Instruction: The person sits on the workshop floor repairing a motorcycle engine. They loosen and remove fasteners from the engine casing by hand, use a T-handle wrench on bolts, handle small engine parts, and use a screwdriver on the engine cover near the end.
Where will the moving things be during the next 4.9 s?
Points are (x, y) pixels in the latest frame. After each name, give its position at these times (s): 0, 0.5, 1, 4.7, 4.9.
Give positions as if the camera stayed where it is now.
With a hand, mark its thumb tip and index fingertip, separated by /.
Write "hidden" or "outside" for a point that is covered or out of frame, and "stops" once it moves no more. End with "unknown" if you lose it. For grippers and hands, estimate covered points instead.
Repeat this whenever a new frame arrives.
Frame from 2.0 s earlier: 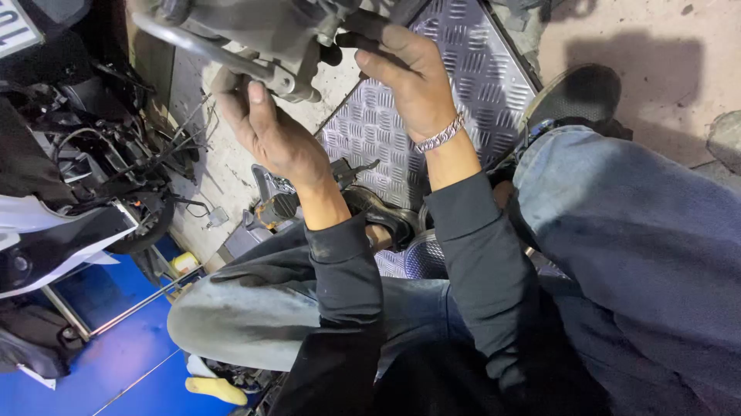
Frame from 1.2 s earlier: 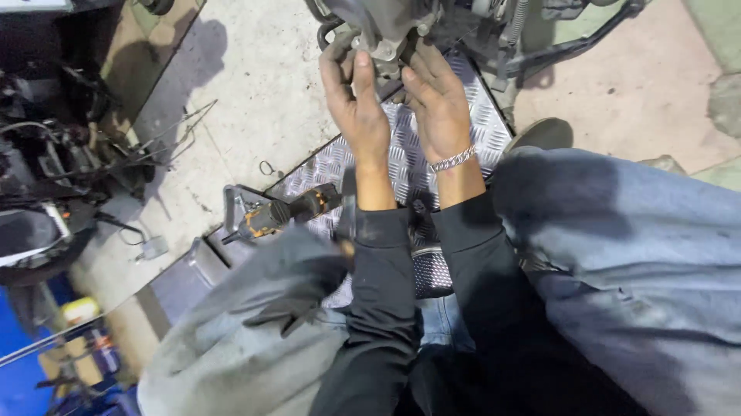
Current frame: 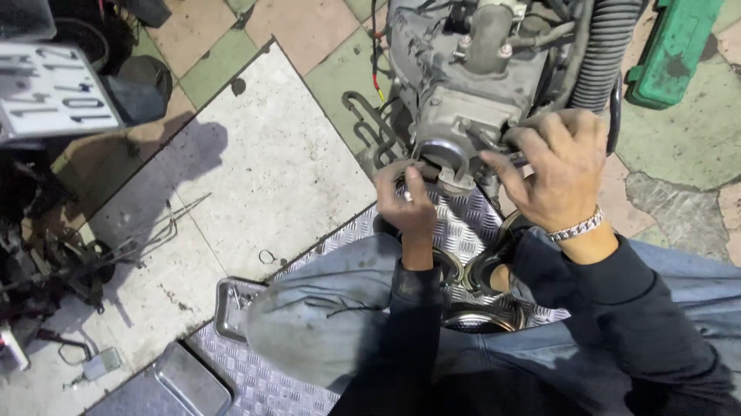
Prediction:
rubber breather hose: (509, 153) (567, 109) (560, 82) (519, 135) (518, 134)
left hand: (411, 170)/(412, 164) (462, 133)/(460, 117) (460, 131)/(465, 117) unknown
right hand: (481, 146)/(510, 128) (488, 150)/(493, 133) (480, 150)/(498, 137) (493, 131)/(520, 137) (490, 131)/(522, 140)

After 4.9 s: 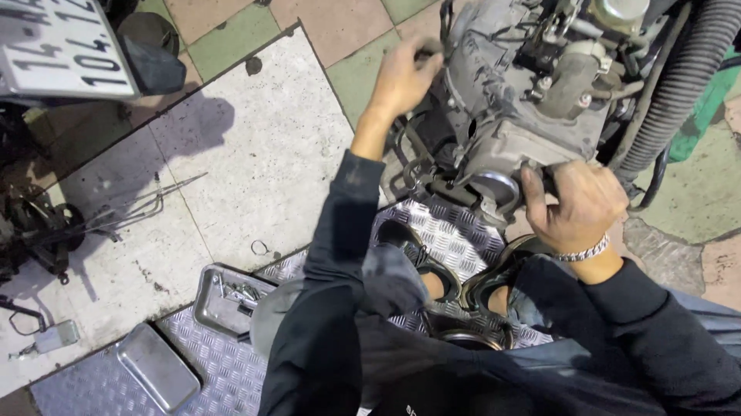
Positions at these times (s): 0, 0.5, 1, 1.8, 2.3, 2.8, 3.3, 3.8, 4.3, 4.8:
orange and black impact driver: hidden hidden hidden hidden (339, 398) (306, 389) (300, 237) (304, 186) (326, 151) (326, 151)
metal tray with tools and bolts: (232, 302) (232, 302) (232, 302) (232, 302) (232, 302) (223, 323) (207, 274) (264, 221) (262, 175) (262, 175)
rubber breather hose: (551, 180) (585, 190) (606, 191) (606, 191) hidden hidden hidden hidden hidden hidden
left hand: (444, 53)/(443, 40) (469, 100)/(464, 92) (485, 140)/(480, 128) (522, 188)/(503, 172) (494, 389)/(473, 358) (251, 373)/(259, 371) (235, 327)/(239, 328) (271, 266)/(272, 269) (268, 231)/(257, 224) (409, 192)/(404, 178)
right hand: (526, 170)/(554, 188) (553, 193)/(583, 196) (548, 228)/(574, 215) (534, 278)/(540, 265) (441, 268)/(435, 261) (339, 381)/(311, 341) (311, 251)/(327, 215) (298, 200)/(325, 174) (311, 233)/(328, 209) (420, 229)/(434, 226)

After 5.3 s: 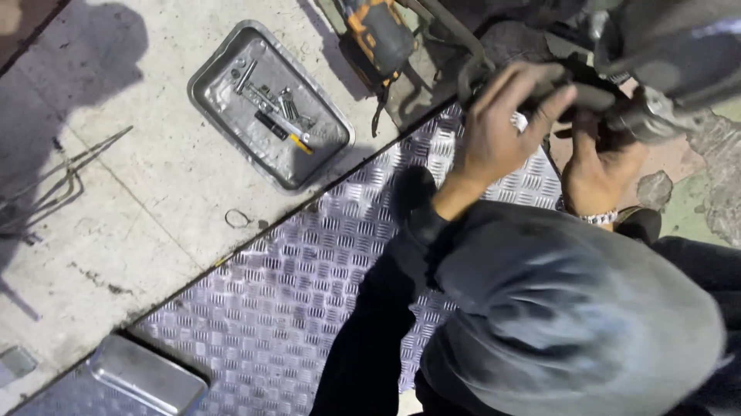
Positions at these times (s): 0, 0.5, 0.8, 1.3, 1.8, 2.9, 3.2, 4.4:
left hand: (568, 97)/(554, 75) (574, 92)/(563, 63) (588, 106)/(577, 83) (739, 218)/outside (700, 270)/(732, 232) (686, 296)/(705, 268) (689, 298)/(716, 269) (689, 278)/(719, 246)
right hand: (576, 118)/(594, 105) (586, 114)/(594, 108) (579, 127)/(607, 110) (673, 196)/(658, 155) (673, 225)/(660, 222) (705, 252)/(689, 239) (696, 251)/(681, 238) (572, 222)/(585, 177)

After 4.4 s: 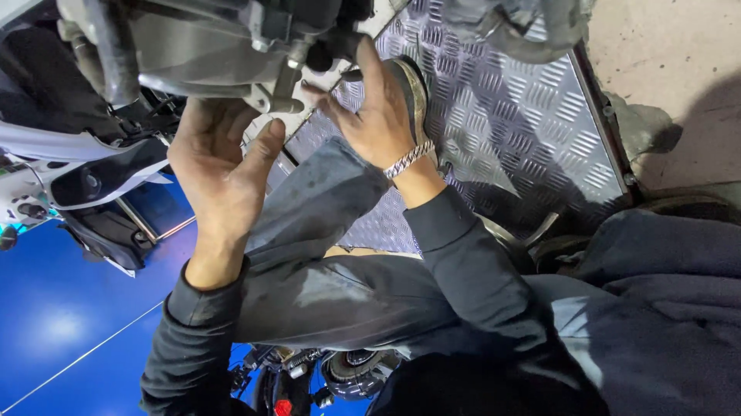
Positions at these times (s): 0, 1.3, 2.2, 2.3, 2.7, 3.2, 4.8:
left hand: (278, 129)/(244, 87) (291, 51)/(294, 12) (283, 54)/(288, 16) (282, 56)/(287, 18) (281, 59)/(287, 19) (274, 56)/(283, 19) (94, 46)/(74, 25)
right hand: (318, 93)/(356, 40) (401, 49)/(407, 19) (404, 35)/(417, 11) (410, 34)/(422, 10) (425, 31)/(440, 10) (434, 23)/(438, 9) unknown

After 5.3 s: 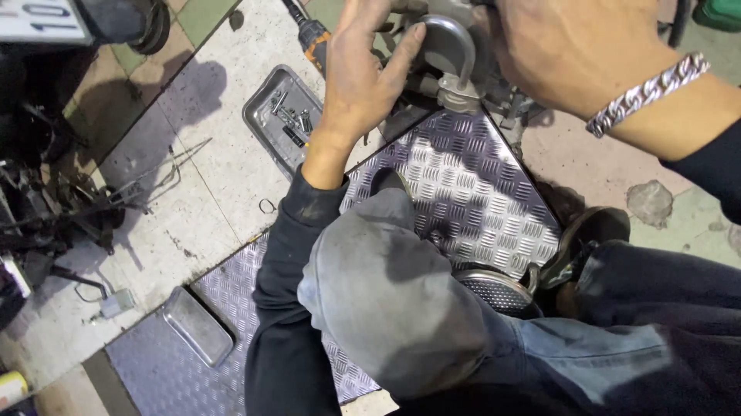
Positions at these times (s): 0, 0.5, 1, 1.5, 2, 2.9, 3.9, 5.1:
rubber breather hose: hidden outside outside outside (506, 1) (516, 4) (520, 9) outside
left hand: (418, 30)/(410, 2) (380, 46)/(373, 30) (460, 10)/outside outside outside outside stops

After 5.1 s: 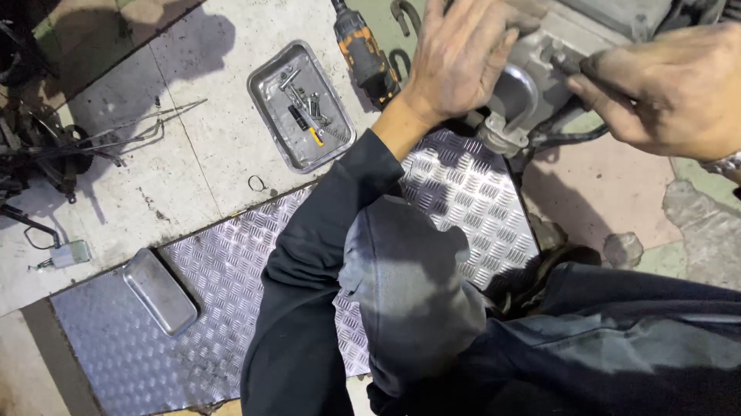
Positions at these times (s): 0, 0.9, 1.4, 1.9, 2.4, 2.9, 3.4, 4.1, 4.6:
rubber breather hose: (596, 69) (701, 185) (644, 85) (733, 27) stops
left hand: (516, 35)/(528, 20) (490, 31)/(492, 15) (555, 30)/(559, 8) outside outside outside outside (526, 15)/outside (507, 38)/(503, 11)
right hand: (582, 95)/(624, 101) (689, 198)/(696, 179) (631, 159)/(620, 115) (655, 146)/(669, 132) (657, 111)/(718, 63) (688, 105)/outside (666, 94)/(716, 26) (604, 133)/(591, 69) (622, 131)/(605, 84)

